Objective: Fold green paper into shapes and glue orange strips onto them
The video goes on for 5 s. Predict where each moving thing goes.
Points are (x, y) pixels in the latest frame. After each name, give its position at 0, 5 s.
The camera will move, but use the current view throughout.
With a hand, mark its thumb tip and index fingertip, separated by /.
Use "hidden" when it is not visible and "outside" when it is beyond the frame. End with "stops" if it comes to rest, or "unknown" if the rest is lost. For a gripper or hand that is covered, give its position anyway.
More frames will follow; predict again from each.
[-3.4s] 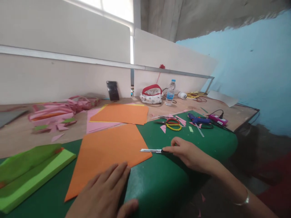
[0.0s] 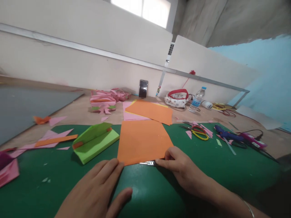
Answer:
blue hot glue gun: (229, 136) (202, 179)
craft knife: (152, 163) (186, 145)
orange paper sheet: (143, 142) (137, 132)
left hand: (127, 192)/(124, 167) (152, 159)/(150, 168)
right hand: (161, 163)/(161, 167) (212, 188)/(194, 180)

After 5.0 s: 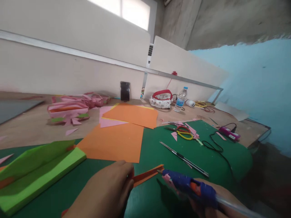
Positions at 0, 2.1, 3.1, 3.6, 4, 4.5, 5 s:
blue hot glue gun: (189, 185) (135, 185) (76, 209) (86, 204) (96, 200) (143, 176) (138, 177)
folded orange paper strip: (146, 176) (96, 209) (96, 215) (107, 212) outside (96, 210) (95, 210)
left hand: (130, 176)/(128, 189) outside/(87, 202) outside outside/(70, 177) (56, 217)/(73, 175) (54, 216)/(71, 179) (55, 217)/(72, 181)
right hand: (197, 201)/(180, 192) (141, 207)/(140, 200) outside outside outside/(110, 217) (151, 191)/(144, 185) (146, 191)/(147, 191)

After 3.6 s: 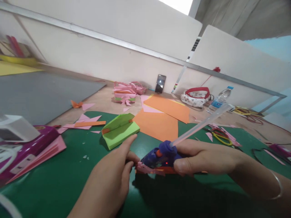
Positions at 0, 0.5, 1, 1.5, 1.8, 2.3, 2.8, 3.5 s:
blue hot glue gun: (161, 157) (166, 157) (195, 156) (192, 155) (174, 155) (166, 155) (169, 155) (169, 155)
folded orange paper strip: (164, 171) (140, 169) (155, 166) (154, 166) (146, 168) (140, 170) (164, 167) (166, 168)
left hand: (131, 160)/(137, 138) (134, 159)/(139, 138) (133, 158)/(140, 139) (132, 159)/(140, 141) (133, 161)/(142, 142) (134, 161)/(142, 142) stops
right hand: (174, 170)/(169, 172) (180, 172)/(174, 174) (210, 168)/(193, 164) (207, 167)/(198, 169) (188, 167)/(185, 168) (180, 168)/(179, 168) (181, 169)/(176, 169) (184, 170)/(177, 169)

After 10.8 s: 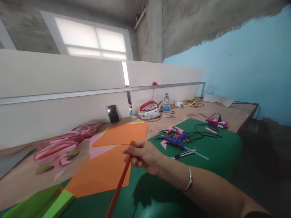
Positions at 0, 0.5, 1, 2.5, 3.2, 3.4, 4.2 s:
blue hot glue gun: (176, 140) (176, 140) (174, 143) (121, 165) stops
folded orange paper strip: (122, 179) (121, 175) (106, 183) (91, 170) (92, 170) (93, 170) (88, 168)
right hand: (123, 148)/(123, 157) (134, 158)/(126, 153) (187, 142)/(173, 138) (119, 176)/(120, 173) (115, 177)/(125, 174) (113, 178)/(126, 174) (117, 178)/(129, 174)

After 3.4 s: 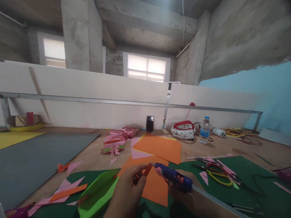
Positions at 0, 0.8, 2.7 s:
blue hot glue gun: (175, 177) (173, 178) (225, 195)
folded orange paper strip: (147, 170) (146, 167) (175, 199)
left hand: (145, 175)/(150, 167) (146, 171)/(149, 165) (176, 196)/(165, 208)
right hand: (167, 187)/(173, 189) (168, 189)/(176, 191) (184, 196)/(177, 205)

